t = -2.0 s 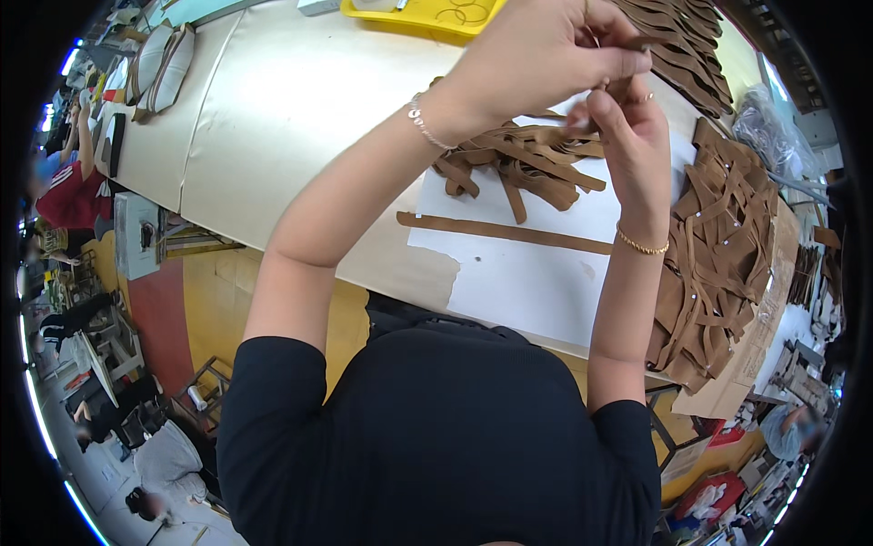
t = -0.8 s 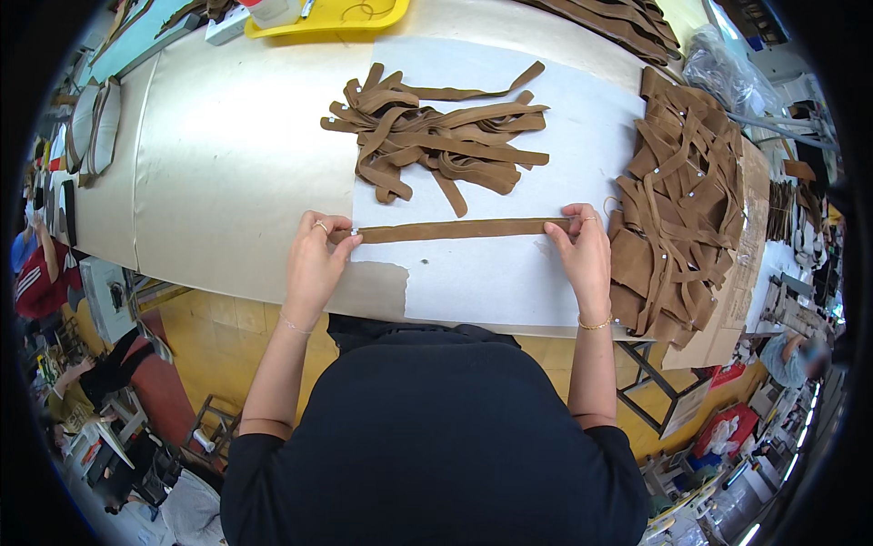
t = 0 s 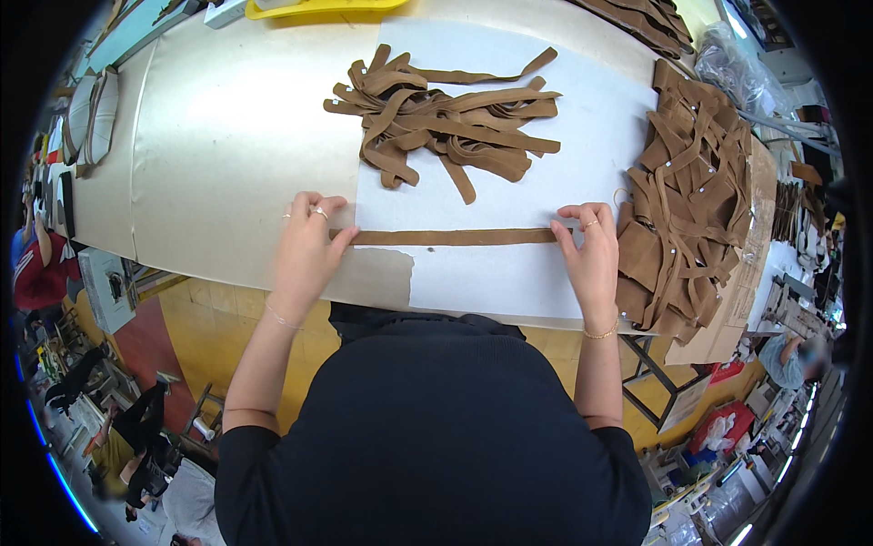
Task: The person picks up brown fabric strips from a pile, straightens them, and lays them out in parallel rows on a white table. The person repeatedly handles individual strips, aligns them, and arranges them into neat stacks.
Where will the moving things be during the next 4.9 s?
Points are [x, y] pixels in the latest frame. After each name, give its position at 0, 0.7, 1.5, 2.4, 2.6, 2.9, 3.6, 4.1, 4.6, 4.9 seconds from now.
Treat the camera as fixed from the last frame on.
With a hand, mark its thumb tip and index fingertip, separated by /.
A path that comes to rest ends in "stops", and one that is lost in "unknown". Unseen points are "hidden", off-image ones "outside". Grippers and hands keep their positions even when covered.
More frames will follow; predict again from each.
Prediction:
left hand: [354, 234]/[348, 216] [449, 287]/[463, 260] unknown
right hand: [558, 223]/[564, 215] [484, 244]/[486, 237] [488, 246]/[490, 238] [486, 248]/[490, 240] [482, 246]/[485, 238] [481, 245]/[485, 238] [570, 182]/[581, 175] [402, 87]/[403, 65] [395, 107]/[401, 89] [406, 59]/[417, 47]

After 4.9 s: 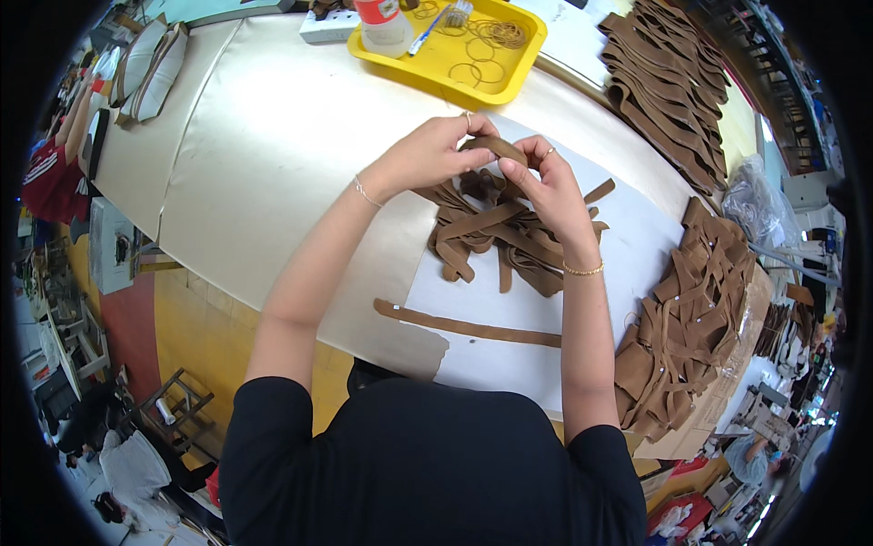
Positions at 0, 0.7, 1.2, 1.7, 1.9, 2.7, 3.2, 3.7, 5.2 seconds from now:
brown fabric strip: [496, 150] [502, 94] [512, 115] [548, 179] stops
brown fabric strip: [496, 146] [504, 91] [513, 111] [549, 176] [549, 177] [539, 174] [539, 153] [564, 149] [554, 155]
left hand: [486, 159]/[491, 145] [482, 52]/[464, 50] [471, 84]/[451, 87] [471, 138]/[476, 141] [458, 138]/[457, 135] [467, 158]/[461, 151] [490, 122]/[490, 114] [467, 119]/[463, 113] [467, 217]/[469, 199]
right hand: [495, 166]/[504, 154] [488, 178]/[507, 138] [566, 164]/[557, 168] [627, 201]/[621, 195] [631, 201]/[631, 190] [554, 174]/[558, 156] [567, 178]/[570, 181] [642, 177]/[644, 177] [517, 229]/[521, 221]

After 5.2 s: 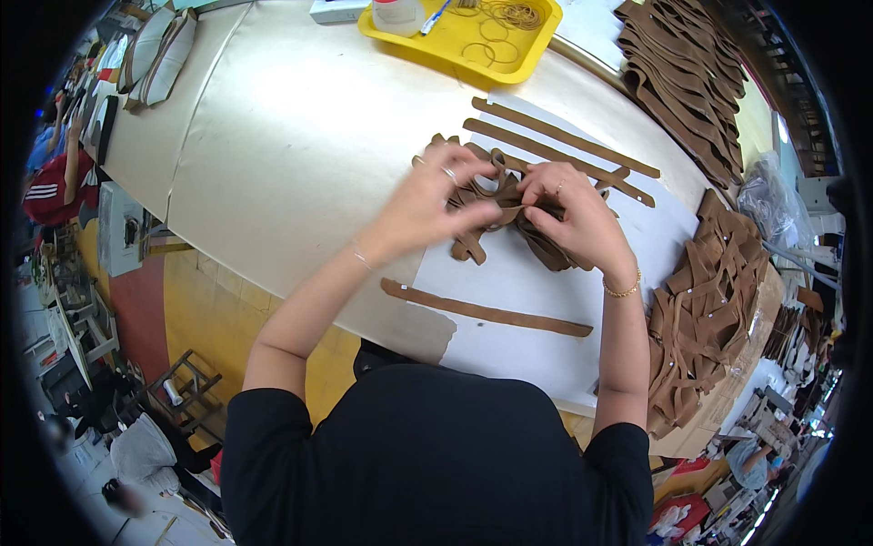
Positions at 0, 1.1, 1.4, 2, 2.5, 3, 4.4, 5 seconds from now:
brown fabric strip: [518, 207] [509, 260] stops
brown fabric strip: hidden hidden hidden [528, 213] [528, 213] [494, 206] [575, 237] [518, 257]
left hand: [480, 197]/[482, 178] [413, 223]/[406, 217] [395, 199]/[392, 198] [473, 190]/[475, 178] [469, 172]/[476, 154] [461, 205]/[459, 196] [557, 244]/[545, 239] [420, 228]/[419, 226]
right hand: [531, 211]/[535, 202] [594, 296]/[594, 291] [648, 277]/[651, 267] [627, 241]/[626, 237] [564, 213]/[570, 198] [511, 220]/[520, 209] [613, 258]/[603, 272] [615, 287]/[604, 284]

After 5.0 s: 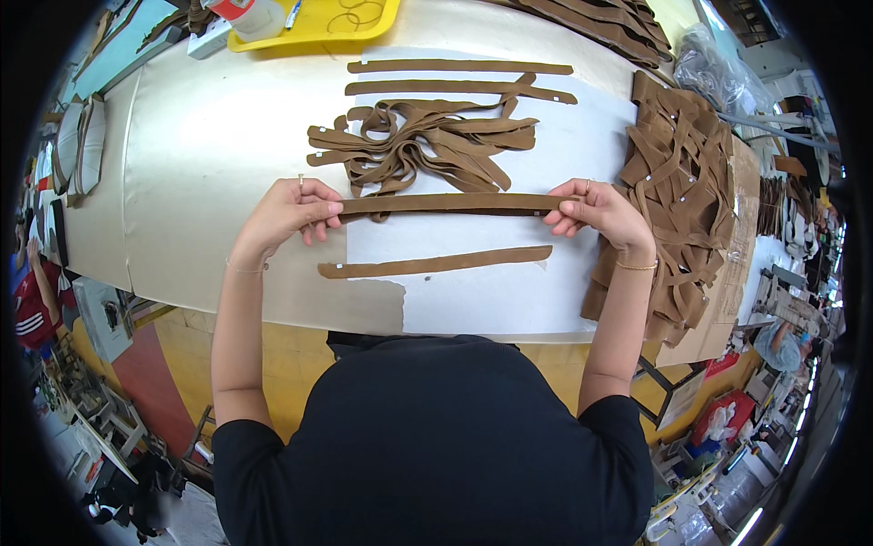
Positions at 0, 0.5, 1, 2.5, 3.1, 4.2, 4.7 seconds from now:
brown fabric strip: hidden hidden hidden [557, 209] [473, 221] [439, 235] [439, 235]
left hand: [337, 206]/[338, 205] [310, 164]/[326, 201] [331, 201]/[328, 207] [445, 167]/[435, 120] [373, 234]/[378, 232] [317, 158]/[306, 153] [292, 155]/[298, 131]
right hand: [562, 197]/[551, 199] [568, 167]/[557, 196] [559, 180]/[574, 180] [641, 174]/[622, 145] [600, 213]/[602, 206] [529, 161]/[533, 148] [564, 150]/[570, 134]

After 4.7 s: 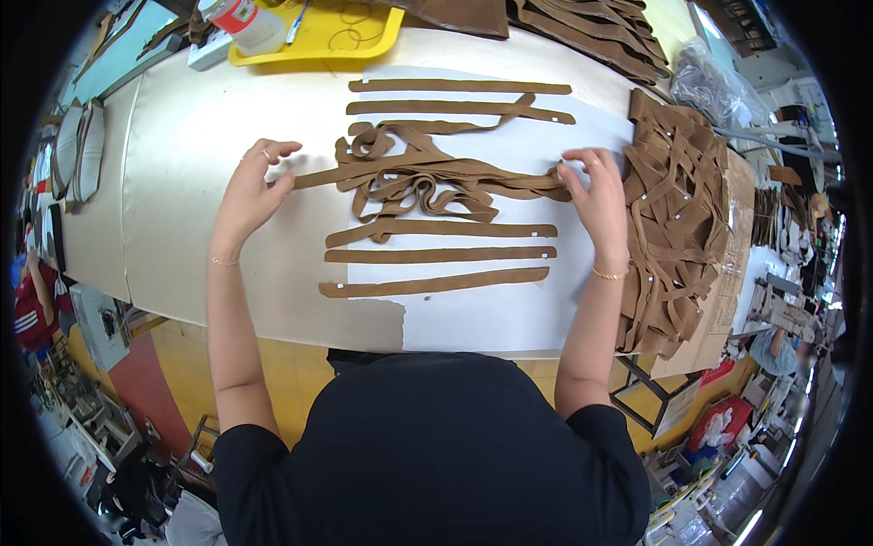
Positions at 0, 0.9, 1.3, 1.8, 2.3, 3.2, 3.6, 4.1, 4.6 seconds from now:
brown fabric strip: hidden [384, 124] [390, 123] [391, 123] [393, 126] [414, 176] [463, 182] [433, 235] [436, 230]
brown fabric strip: [402, 161] [358, 171] stops
brown fabric strip: [457, 128] [462, 132] [473, 138] [472, 164] stops
left hand: [293, 173]/[298, 149] [299, 128]/[306, 107] [296, 118]/[315, 88] [302, 111]/[304, 101] [313, 115]/[309, 104] [419, 58]/outside [409, 195]/[414, 178] [339, 237]/[344, 235] [345, 225]/[340, 227]
right hand: [562, 171]/[568, 154] [550, 140]/[552, 134] [572, 151]/[565, 149] [551, 145]/[553, 126] [480, 142]/[476, 127] [417, 81]/[425, 35] [593, 113]/[587, 77] [558, 231]/[556, 228] [551, 222]/[555, 218]

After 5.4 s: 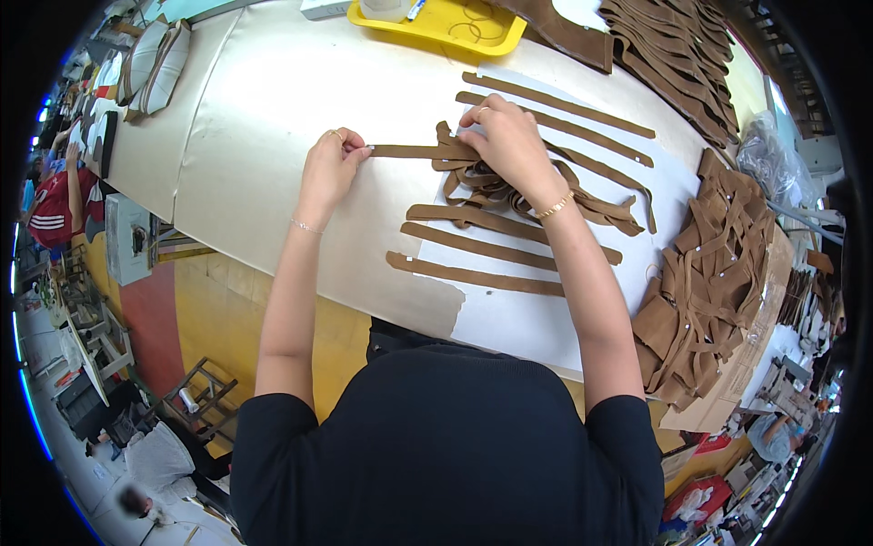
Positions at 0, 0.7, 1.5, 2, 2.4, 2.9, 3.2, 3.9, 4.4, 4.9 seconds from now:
brown fabric strip: [457, 153] [464, 127] outside outside [341, 41] [291, 197] stops
brown fabric strip: hidden hidden hidden hidden hidden [502, 165] [502, 165] [503, 164] [526, 118] [603, 36]
left hand: [366, 153]/[359, 152] [363, 134]/[362, 131] unknown
right hand: [468, 136]/[474, 128] [490, 106]/[497, 106] outside outside [370, 131]/[354, 119] [339, 351]/[357, 340] [354, 337]/[367, 327] [409, 310]/[406, 300] [520, 111]/[515, 95] unknown

